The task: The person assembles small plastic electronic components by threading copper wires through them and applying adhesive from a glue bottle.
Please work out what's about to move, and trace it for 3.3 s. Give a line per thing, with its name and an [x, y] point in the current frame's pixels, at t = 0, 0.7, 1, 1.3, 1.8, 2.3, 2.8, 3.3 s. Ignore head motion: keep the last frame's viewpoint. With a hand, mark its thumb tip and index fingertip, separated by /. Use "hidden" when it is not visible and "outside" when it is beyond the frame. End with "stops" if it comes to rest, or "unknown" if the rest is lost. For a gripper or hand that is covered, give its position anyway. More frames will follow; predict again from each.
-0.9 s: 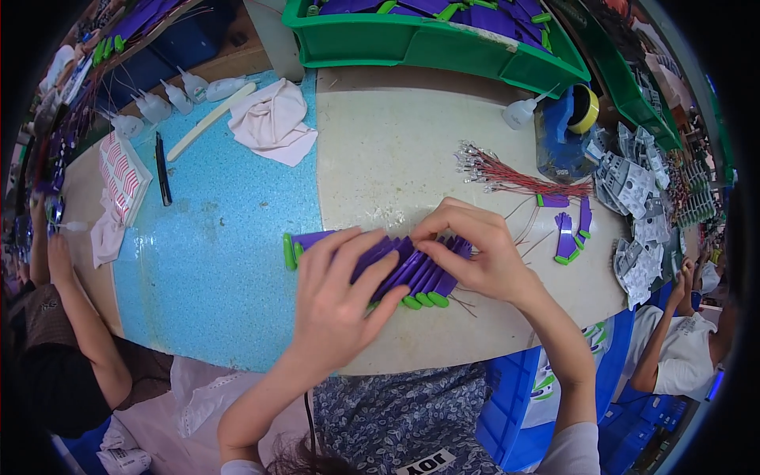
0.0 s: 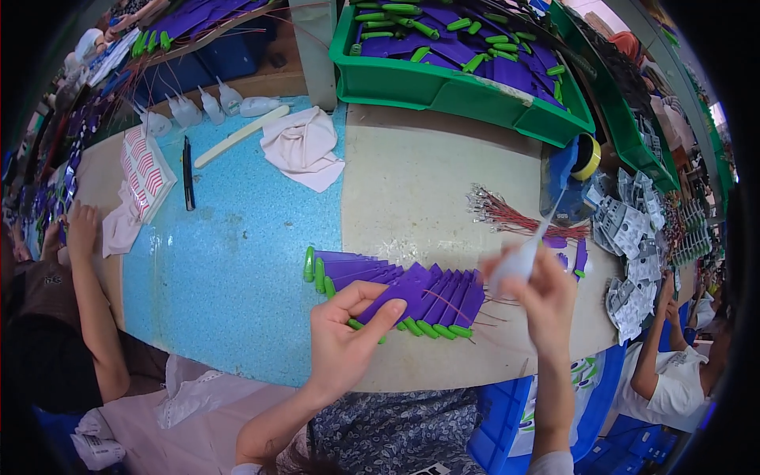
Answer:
small white glue bottle: [513, 266] [525, 362] [528, 361] [527, 358] [521, 157] [516, 159] stops
purple plastic piece with green tip: [393, 300] [413, 331] [416, 330] [414, 330] [411, 381] [429, 393] [413, 339] hidden
bunch of purple and green wired pieces: [448, 302] [448, 302] [448, 302] [448, 302] [448, 302] [449, 305] [467, 369] [442, 358]
left hand: [400, 305]/[401, 295] [426, 330]/[421, 319] [427, 332]/[426, 319] [426, 331]/[424, 318] [416, 386]/[414, 375] [426, 399]/[427, 390] [399, 352]/[408, 335] [426, 369]/[428, 337]
right hand: [502, 274]/[505, 243] [496, 368]/[517, 342] [501, 367]/[520, 344] [511, 364]/[522, 342] [511, 166]/[521, 147] [451, 312]/[422, 263] [473, 367]/[469, 342] [448, 361]/[440, 333]

